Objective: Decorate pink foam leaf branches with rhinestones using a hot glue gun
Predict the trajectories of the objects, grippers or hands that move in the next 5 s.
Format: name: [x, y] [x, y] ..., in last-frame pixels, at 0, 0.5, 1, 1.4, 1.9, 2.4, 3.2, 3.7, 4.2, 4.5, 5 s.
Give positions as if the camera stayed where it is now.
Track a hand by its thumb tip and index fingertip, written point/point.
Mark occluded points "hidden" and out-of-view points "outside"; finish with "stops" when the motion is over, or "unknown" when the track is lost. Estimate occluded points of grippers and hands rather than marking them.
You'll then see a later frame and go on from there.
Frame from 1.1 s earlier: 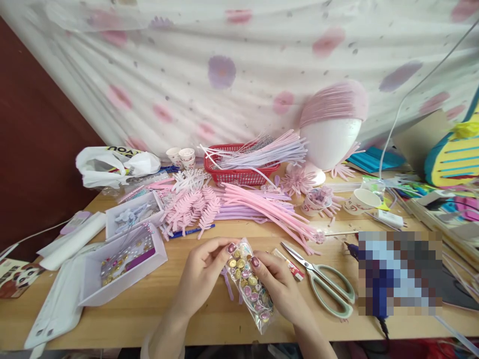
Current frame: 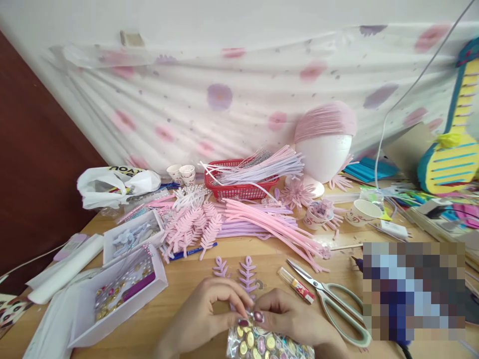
clear plastic rhinestone bag: [262, 343] [255, 283] [260, 287] [258, 287] [258, 297] [266, 312] [271, 313] [264, 329] [273, 330] [265, 325] [249, 303]
left hand: [251, 318]/[251, 324] [230, 286]/[236, 291] [233, 287]/[233, 291] [230, 286]/[234, 288] [242, 290]/[243, 300] [246, 302]/[243, 329] [244, 294]/[236, 326] [255, 282]/[247, 304] [252, 278]/[253, 295] [243, 272]/[244, 279] [241, 251]/[233, 274]
right hand: [252, 316]/[272, 336] [268, 282]/[257, 264] [255, 288]/[253, 275] [252, 286]/[251, 274] [261, 276]/[256, 284] [259, 295]/[250, 288] [261, 300]/[257, 302] [253, 315]/[245, 304] [263, 317]/[255, 311] [265, 316]/[253, 310] [261, 281]/[250, 277]

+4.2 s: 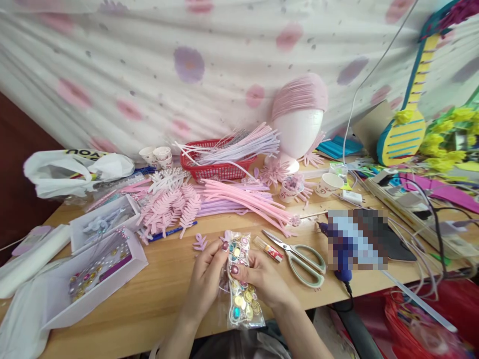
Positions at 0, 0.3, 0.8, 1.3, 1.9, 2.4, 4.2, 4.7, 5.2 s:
clear plastic rhinestone bag: [242, 282] [235, 280] [220, 264] [231, 255] [250, 242] [246, 244] [253, 240] hidden hidden
lavender rhinestone tray: [97, 276] [97, 276] [97, 276] [97, 276] [103, 275] [148, 274] [174, 267] stops
left hand: [226, 245]/[227, 259] [217, 240]/[219, 247] [211, 220]/[204, 242] [194, 218]/[206, 232] [126, 281]/[141, 270] [166, 294]/[184, 280] [100, 188]/[100, 187] outside/[18, 265] [77, 293]/[99, 265]
right hand: [231, 272]/[227, 270] [232, 271]/[225, 270] [232, 245]/[224, 245] [245, 234]/[234, 238] [241, 230]/[245, 231] [239, 226]/[242, 232] [247, 232]/[246, 233] unknown

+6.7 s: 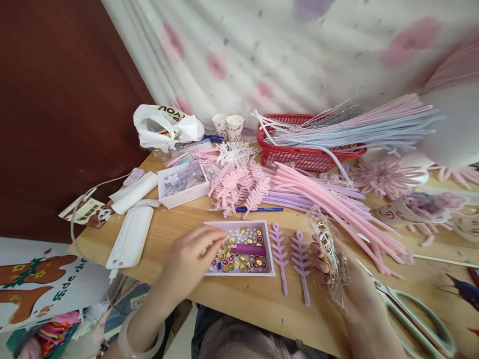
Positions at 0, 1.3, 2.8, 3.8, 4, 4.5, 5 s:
clear plastic rhinestone bag: [329, 259] [298, 234] [227, 206] [269, 188] [273, 190] [303, 188] [274, 180]
purple lighter: [249, 249] [186, 220] [190, 222] stops
left hand: [222, 241]/[231, 241] [184, 227]/[182, 222] [227, 246]/[237, 233] [242, 243]/[242, 238] [242, 243]/[238, 252] [222, 235]/[229, 228] [245, 248]/[244, 222]
right hand: [324, 234]/[317, 234] [316, 218]/[312, 222] [238, 203]/[233, 179] [290, 174]/[291, 188] [296, 176]/[298, 190] [332, 174]/[329, 193] [282, 177]/[286, 190]

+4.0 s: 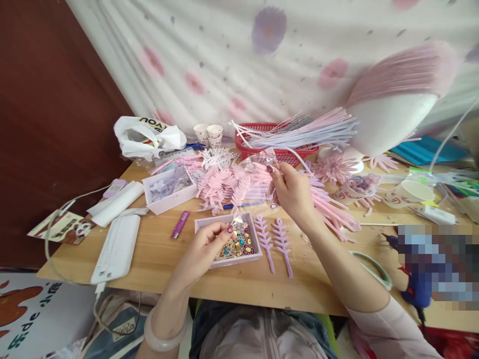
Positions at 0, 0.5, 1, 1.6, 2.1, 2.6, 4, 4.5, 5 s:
clear plastic rhinestone bag: [253, 182] [275, 178] [253, 172] [210, 195] [304, 208] hidden [302, 239] [250, 229] [183, 215]
white string bundle: hidden [220, 240] hidden hidden [219, 241] [218, 228] [217, 233] [221, 239] [215, 237]
left hand: [232, 228]/[230, 238] [214, 226]/[220, 220] [236, 229]/[233, 210] [225, 225]/[223, 226] [218, 239]/[220, 238] [211, 216]/[209, 218] [232, 235]/[228, 231] [231, 230]/[237, 230] [169, 227]/[182, 227]
right hand: [269, 168]/[272, 180] [294, 164]/[295, 180] [258, 168]/[263, 178] [214, 182]/[217, 186] [329, 194]/[323, 216] unknown

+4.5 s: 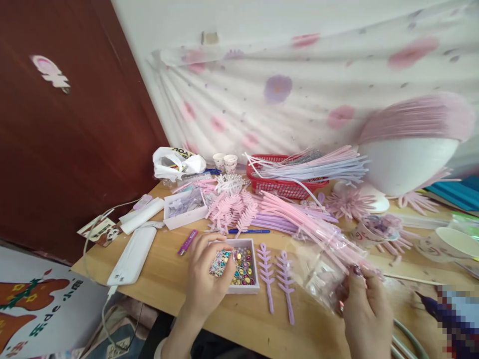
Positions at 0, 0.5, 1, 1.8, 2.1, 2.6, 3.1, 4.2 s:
clear plastic rhinestone bag: [245, 256] [189, 234] [193, 240] stops
purple leaf branch: [286, 280] [286, 280] [286, 280] [284, 272] [284, 277] [286, 279] [288, 274] [296, 276]
white string bundle: [219, 263] [215, 261] [215, 261] [221, 258] [217, 248] [227, 263] stops
left hand: [227, 254]/[232, 255] [175, 243]/[186, 244] [171, 266]/[172, 238] [212, 251]/[217, 252] [196, 239]/[195, 235] [200, 258]/[217, 261] [225, 255]/[227, 259] [236, 261]/[241, 266]

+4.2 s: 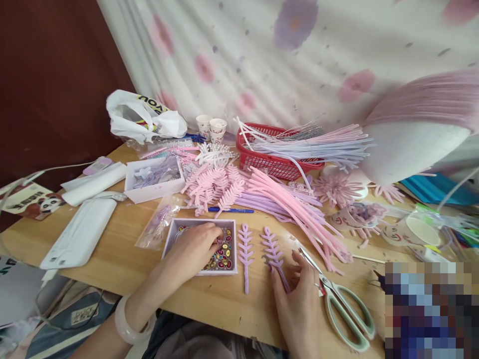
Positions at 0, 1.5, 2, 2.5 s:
purple leaf branch: [274, 255] [281, 255] [281, 257] [296, 277]
left hand: [214, 241]/[219, 246] [294, 226]/[280, 221] [305, 234]/[283, 226] [320, 275]/[303, 267]
right hand: [278, 265]/[291, 254] [290, 285]/[289, 295] [283, 286]/[283, 297] [325, 268]/[313, 263]

